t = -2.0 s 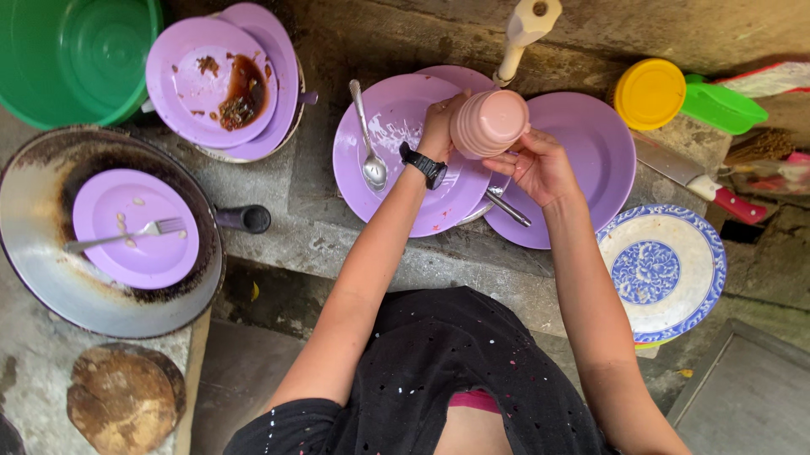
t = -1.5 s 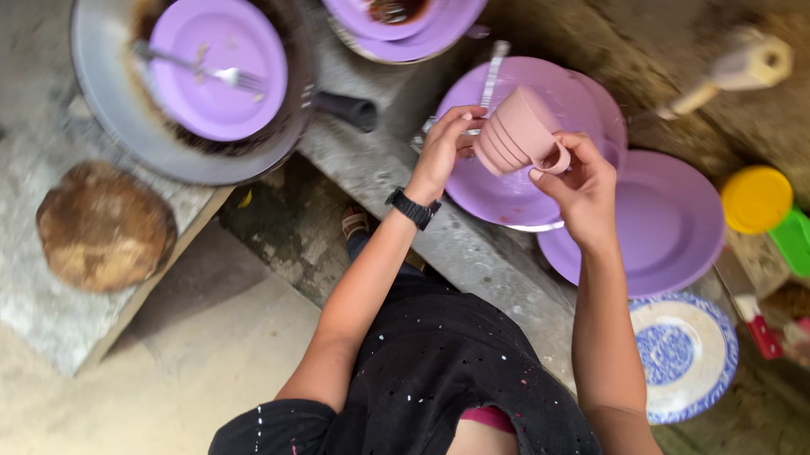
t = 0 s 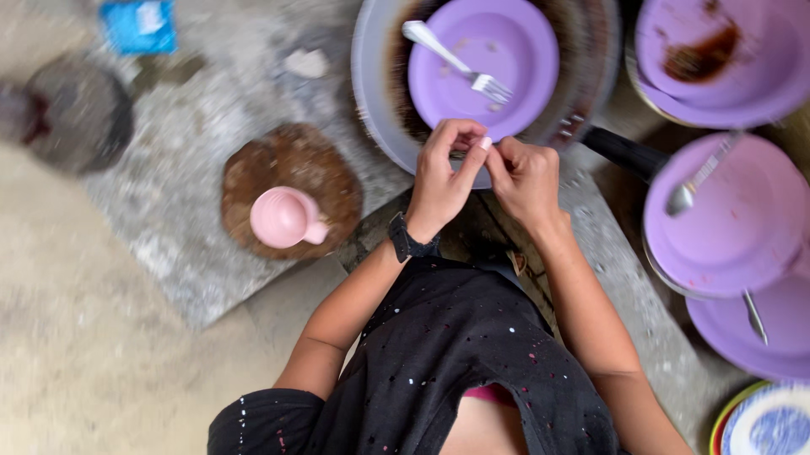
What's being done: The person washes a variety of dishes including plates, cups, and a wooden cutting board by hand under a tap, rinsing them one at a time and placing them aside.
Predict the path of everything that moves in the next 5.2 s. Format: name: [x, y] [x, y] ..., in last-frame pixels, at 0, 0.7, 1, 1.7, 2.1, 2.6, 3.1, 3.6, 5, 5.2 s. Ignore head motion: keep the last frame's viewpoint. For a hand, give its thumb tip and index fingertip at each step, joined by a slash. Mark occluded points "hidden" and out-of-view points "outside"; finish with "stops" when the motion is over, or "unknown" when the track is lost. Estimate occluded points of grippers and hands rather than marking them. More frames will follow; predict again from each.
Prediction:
large purple plate: [728, 215] [753, 227] outside outside outside outside [790, 250] outside outside outside
metal spoon: [702, 174] [719, 165] [735, 190] [787, 208] [724, 239] [743, 243] [734, 203] [698, 183] hidden hidden
left hand: [483, 143]/[480, 130] [687, 204]/[720, 204] [709, 234]/[745, 220] [782, 204]/[801, 197] [807, 183]/[777, 211] outside/[792, 227] [793, 195]/[777, 189] [789, 189]/[769, 160] [742, 174]/[723, 189] [742, 161]/[723, 176]
right hand: [485, 146]/[503, 164] [750, 261]/outside outside [754, 249]/[791, 231] outside/[805, 201] outside [791, 256]/[808, 263] outside outside outside

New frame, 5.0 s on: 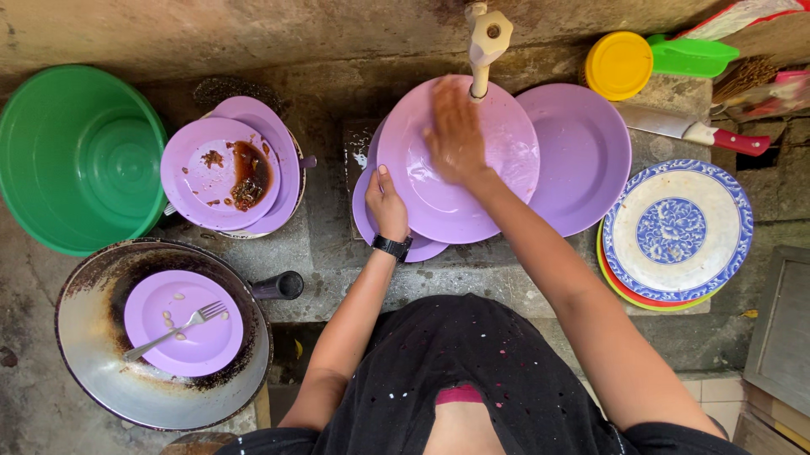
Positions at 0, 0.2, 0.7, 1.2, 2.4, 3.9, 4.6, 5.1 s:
large purple plate: [458, 159] [447, 155] [490, 122] [484, 147] [553, 147] [457, 127] [545, 153] [491, 134]
left hand: [380, 167]/[395, 174] [369, 162]/[386, 166] [502, 151]/[475, 108] [423, 105]/[411, 104] [478, 122]/[498, 151] [379, 132]/[399, 139] [453, 132]/[473, 138] [410, 131]/[428, 130]
right hand: [431, 122]/[444, 81] [458, 123]/[461, 83] [552, 102]/[560, 93] [556, 129]/[565, 111] [589, 120]/[587, 107] [462, 103]/[473, 67] [584, 73]/[593, 89] [518, 161]/[527, 139]

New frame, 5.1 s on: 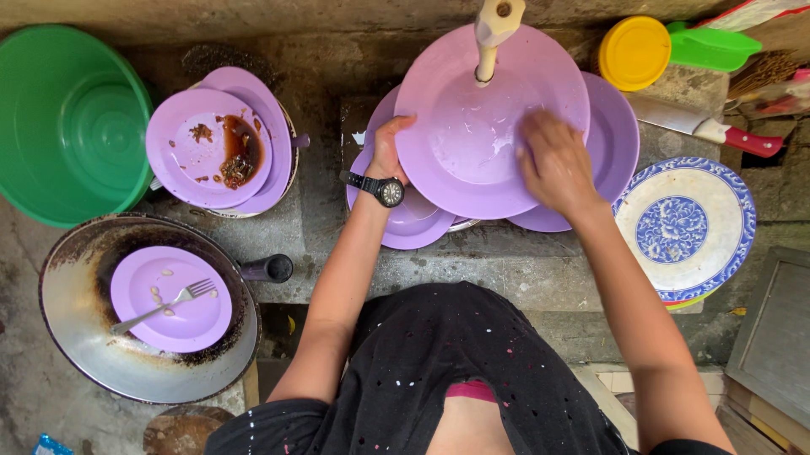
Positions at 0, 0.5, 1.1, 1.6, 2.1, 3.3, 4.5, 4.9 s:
large purple plate: [491, 121] [450, 131] [409, 108] [416, 143] [387, 178] [173, 442] outside outside
large purple plate: [382, 114] [382, 114] [382, 114] [382, 114] [382, 114] [382, 114] [382, 114] [438, 84]
left hand: [408, 115]/[426, 114] [379, 129]/[400, 122] [335, 147]/[358, 127] [352, 182]/[365, 165] [325, 254]/[324, 223] outside [321, 315]/[316, 309] [377, 182]/[347, 164]
right hand: [517, 152]/[528, 129] [465, 96]/[492, 57] [477, 134]/[507, 106] [481, 123]/[484, 118] [460, 176]/[468, 151] [185, 423]/[181, 409] [386, 240]/[401, 248] [513, 132]/[524, 115]

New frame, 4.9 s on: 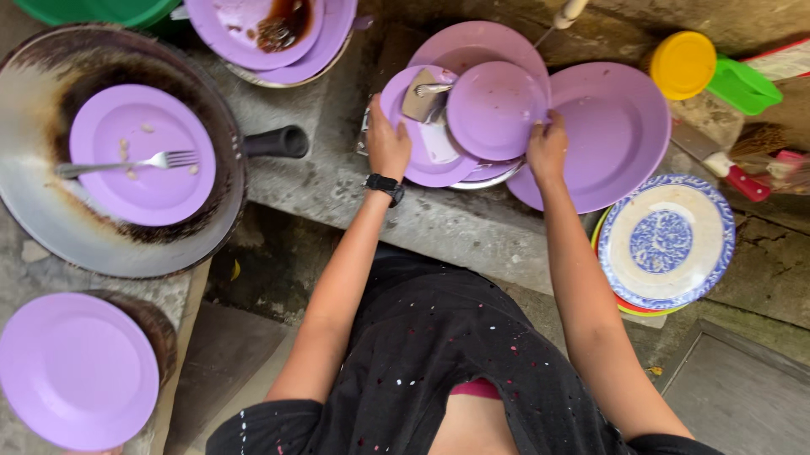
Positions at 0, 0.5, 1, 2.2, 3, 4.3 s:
large purple plate: [478, 61] [495, 56] [600, 52] [488, 64] [495, 65] [513, 89]
left hand: [402, 123]/[379, 94] [395, 109]/[388, 81] [413, 107]/[404, 79] [414, 51]/[425, 61] [427, 61]/[408, 39] [435, 51]/[448, 65]
right hand: [535, 126]/[548, 114] [524, 121]/[551, 99] [643, 96]/[678, 76] [512, 93]/[519, 59] [565, 66]/[584, 43] [558, 138]/[558, 92]

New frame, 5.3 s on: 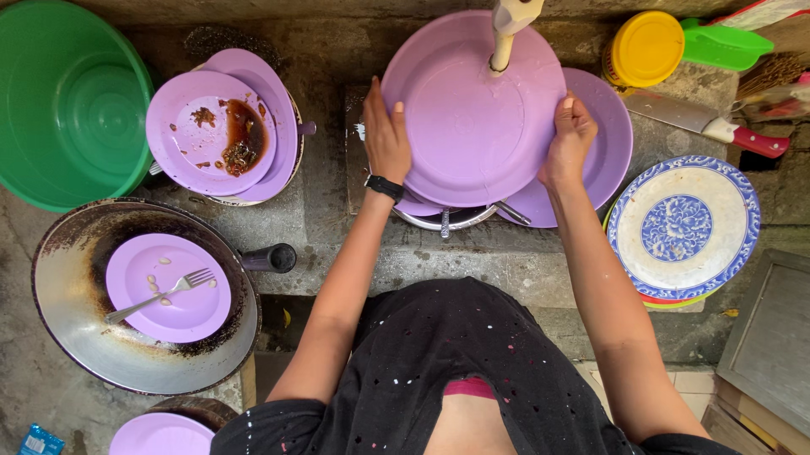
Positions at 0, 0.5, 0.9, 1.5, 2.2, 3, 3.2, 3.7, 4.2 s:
large purple plate: [472, 109] [496, 156] [503, 145] [484, 122] [424, 156] [220, 351] [182, 433] outside outside
left hand: [402, 104]/[378, 79] [486, 110]/[477, 73] [416, 109]/[430, 113] [388, 122]/[407, 108] [411, 178]/[373, 147] [221, 432]/[172, 440] outside outside outside/[148, 454]
right hand: [559, 97]/[545, 91] [562, 115]/[557, 107] [508, 209]/[521, 208] [409, 192]/[398, 153] [488, 156]/[485, 148] [286, 310]/[272, 282] [213, 386]/[199, 361] [197, 421]/[163, 399] [196, 415]/[178, 409]

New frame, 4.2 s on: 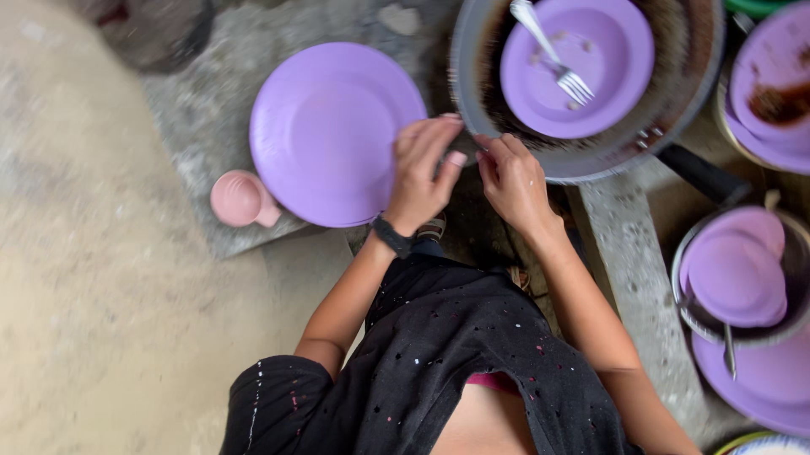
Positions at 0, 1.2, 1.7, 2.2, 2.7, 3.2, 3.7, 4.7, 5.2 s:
large purple plate: [759, 377] outside [783, 323] [791, 292] [774, 266] outside outside outside [770, 304]
left hand: [459, 160]/[456, 130] [773, 302]/[772, 294] outside outside outside/[790, 212] outside [782, 275]/outside [794, 275]/[757, 297] outside/[789, 246]
right hand: [486, 159]/[484, 136] outside outside outside [776, 310]/[793, 290] outside outside outside outside

